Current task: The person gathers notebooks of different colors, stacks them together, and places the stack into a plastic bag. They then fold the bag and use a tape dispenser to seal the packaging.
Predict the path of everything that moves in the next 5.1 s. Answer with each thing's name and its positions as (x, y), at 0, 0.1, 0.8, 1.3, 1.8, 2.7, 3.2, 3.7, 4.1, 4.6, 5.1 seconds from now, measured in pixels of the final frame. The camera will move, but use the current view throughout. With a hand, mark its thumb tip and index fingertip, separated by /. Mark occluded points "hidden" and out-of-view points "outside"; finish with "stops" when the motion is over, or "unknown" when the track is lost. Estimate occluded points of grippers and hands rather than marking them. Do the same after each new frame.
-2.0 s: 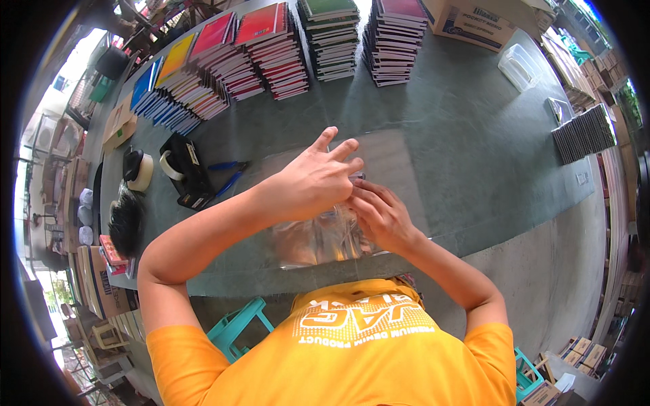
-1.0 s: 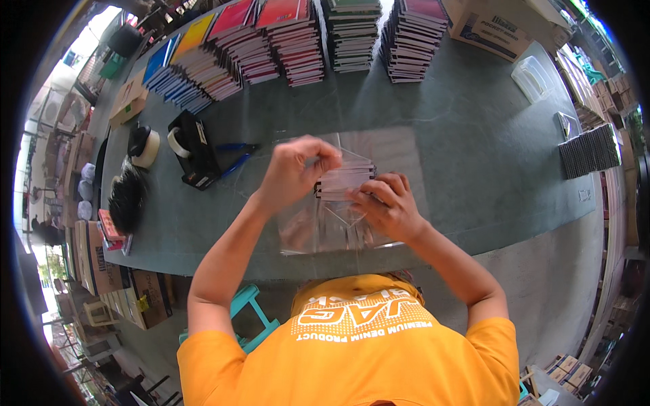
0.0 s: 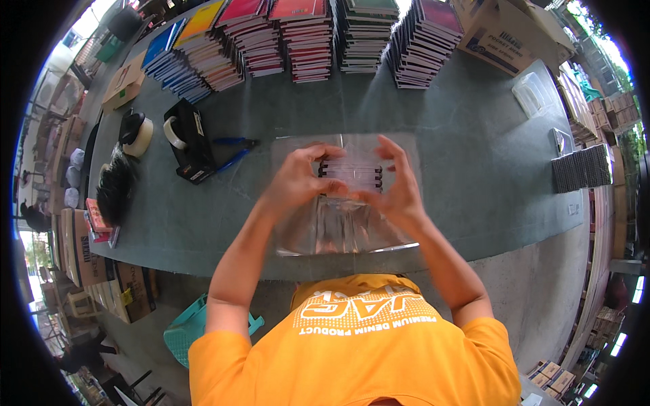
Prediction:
plastic-wrapped notebook bundle: (350, 177) (352, 177) (346, 196) (320, 201) (318, 205) (341, 190) (494, 227) (533, 220) (556, 182) (555, 173) (555, 173)
left hand: (344, 191)/(340, 151) (340, 186)/(342, 160) (341, 216)/(346, 203) (216, 170)/(207, 163) (201, 174)/(206, 183) (335, 211)/(314, 203) (441, 251)/(470, 232) (434, 312)/(450, 307) (459, 262)/(469, 250) (434, 212)/(435, 199) (319, 237)/(322, 217)
right hand: (356, 188)/(368, 164) (360, 191)/(362, 165) (366, 210)/(355, 183) (367, 200)/(342, 184) (375, 199)/(348, 183) (341, 197)/(339, 163) (480, 206)/(468, 201) (503, 221)/(519, 212) (536, 188)/(546, 181) (510, 194)/(524, 192) (468, 172)/(473, 164)

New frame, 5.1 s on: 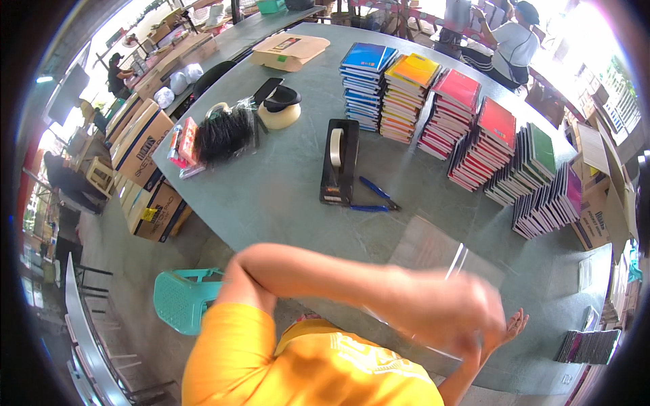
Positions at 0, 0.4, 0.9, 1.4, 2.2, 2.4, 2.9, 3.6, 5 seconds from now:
stack of assorted-color spiral notebooks: hidden (356, 55) (396, 154) (413, 173) (436, 201) (448, 207) (451, 212) (467, 256) (509, 292)
left hand: (466, 334)/(476, 323) (358, 71)/(357, 62) (360, 80)/(364, 62) (419, 89)/(414, 78) (456, 103)/(461, 92) (453, 186)/(463, 178) (454, 184)/(456, 170) (477, 207)/(489, 221) (533, 161)/(531, 153)
right hand: (516, 316)/(522, 311) (474, 233)/(470, 224) (402, 152)/(397, 150) (419, 177)/(414, 169) (456, 198)/(436, 193) (471, 203)/(451, 194) (472, 206)/(456, 198) (492, 258)/(470, 243) (522, 291)/(511, 283)

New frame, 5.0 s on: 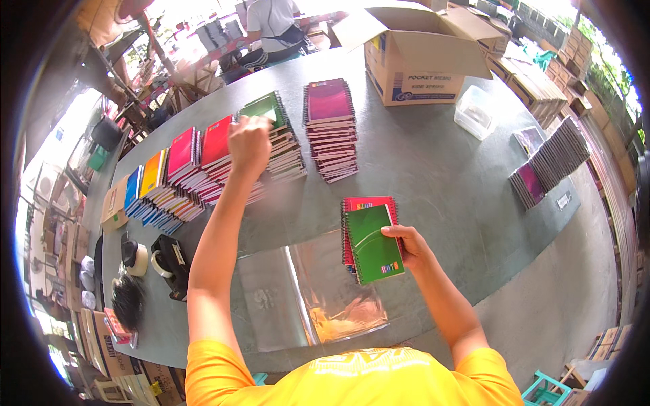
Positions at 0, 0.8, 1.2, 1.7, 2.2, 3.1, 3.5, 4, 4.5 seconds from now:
stack of assorted-color spiral notebooks: (372, 240) (393, 231) (388, 239) (381, 260) (361, 335) (308, 324) (307, 331) (283, 311) (298, 308)
left hand: (273, 129)/(268, 124) (354, 138)/(368, 131) (343, 117)/(336, 103) (340, 123)/(336, 113) (333, 353)/(356, 356) outside outside (299, 331)/(277, 284) (302, 328)/(281, 285)
right hand: (383, 227)/(368, 229) (417, 209)/(391, 212) (401, 227)/(385, 229) (398, 237)/(382, 240) (388, 278)/(359, 280) (322, 298)/(304, 298) (323, 303)/(304, 302) (316, 311)/(319, 263) (306, 331)/(312, 282)

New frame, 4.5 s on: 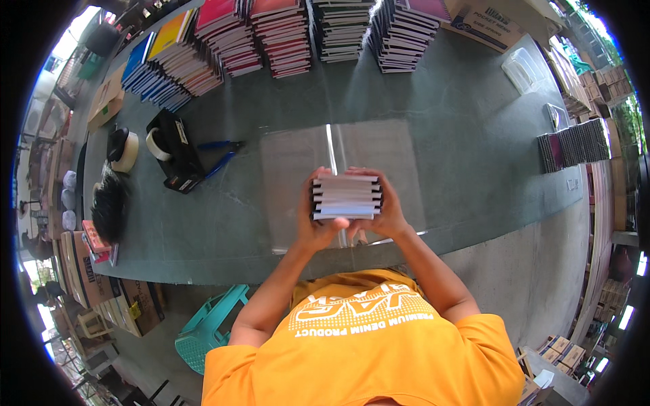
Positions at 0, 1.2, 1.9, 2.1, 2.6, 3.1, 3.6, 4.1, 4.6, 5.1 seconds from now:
stack of assorted-color spiral notebooks: (346, 197) (349, 179) (347, 182) (350, 179) (346, 185) stops
clear plastic wrapping sheet: (341, 183) (341, 183) (341, 183) (341, 183) (343, 188) (345, 190) (343, 187) (329, 190) (320, 190) (319, 192)
left hand: (345, 224)/(316, 171) (355, 222)/(350, 185) (332, 178)/(332, 191) (328, 176)/(330, 188) (385, 222)/(376, 219) (409, 221)/(405, 220) (366, 184)/(363, 171) (380, 154)/(372, 136) (360, 142)/(361, 132) (296, 167)/(294, 153)
right hand: (343, 231)/(355, 171) (355, 193)/(369, 183) (351, 190)/(370, 192) (352, 186)/(372, 192) (392, 168)/(401, 194) (425, 196)/(427, 217) (378, 186)/(386, 195) (343, 200)/(350, 193) (353, 213)/(353, 197) (355, 204)/(345, 169)

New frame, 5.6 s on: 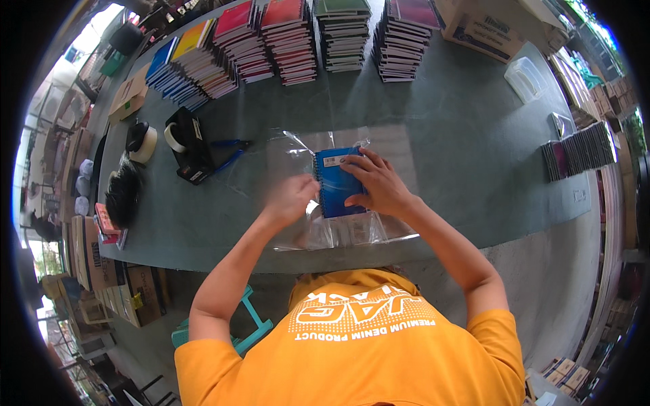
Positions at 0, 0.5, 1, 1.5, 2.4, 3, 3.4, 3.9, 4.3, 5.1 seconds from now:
stack of assorted-color spiral notebooks: (341, 183) (349, 182) (351, 183) (359, 179) (358, 180) (343, 183) (386, 185) (397, 203) (391, 213) (396, 198)
clear plastic wrapping sheet: (327, 190) (348, 188) (351, 188) (358, 182) (359, 184) (343, 187) (384, 194) (395, 207) (385, 222) (390, 209)
left hand: (320, 187)/(316, 197) (354, 197)/(345, 197) (355, 199)/(348, 196) (263, 166)/(259, 167) (233, 171)/(229, 179) (339, 177)/(314, 169) (361, 209)/(352, 156) (375, 219)/(392, 175) (367, 201)/(387, 195) (374, 188)/(393, 195)
right hand: (351, 203)/(345, 165) (357, 189)/(350, 150) (358, 152)/(341, 117) (375, 193)/(372, 182) (368, 191)/(375, 147) (361, 182)/(381, 148) (382, 208)/(405, 165) (378, 225)/(415, 195) (386, 228)/(411, 214) (391, 205)/(398, 193)

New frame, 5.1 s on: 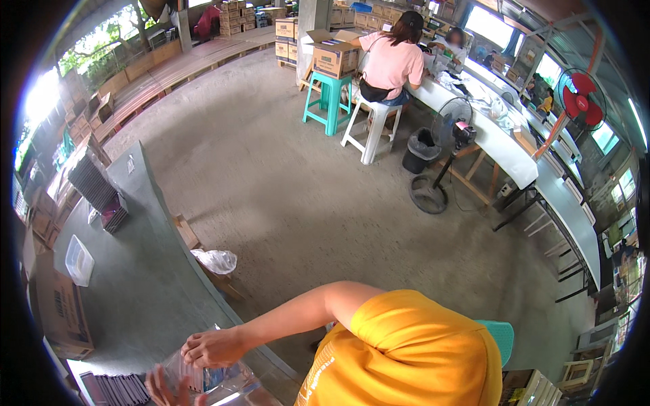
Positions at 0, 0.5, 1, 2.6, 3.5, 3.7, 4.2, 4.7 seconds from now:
left hand: (201, 394)/(194, 382) (183, 375)/(174, 365) (185, 389)/(176, 370) (503, 394)/(537, 368) (187, 391)/(180, 378) (187, 382)/(184, 372) (182, 370)/(174, 358) (195, 376)/(193, 373)
right hand: (207, 369)/(195, 371) (209, 377)/(199, 374) (204, 376)/(198, 373) (214, 372)/(204, 374) (207, 375)/(198, 378) (214, 363)/(202, 367) (219, 361)/(208, 364) (219, 363)/(208, 367)

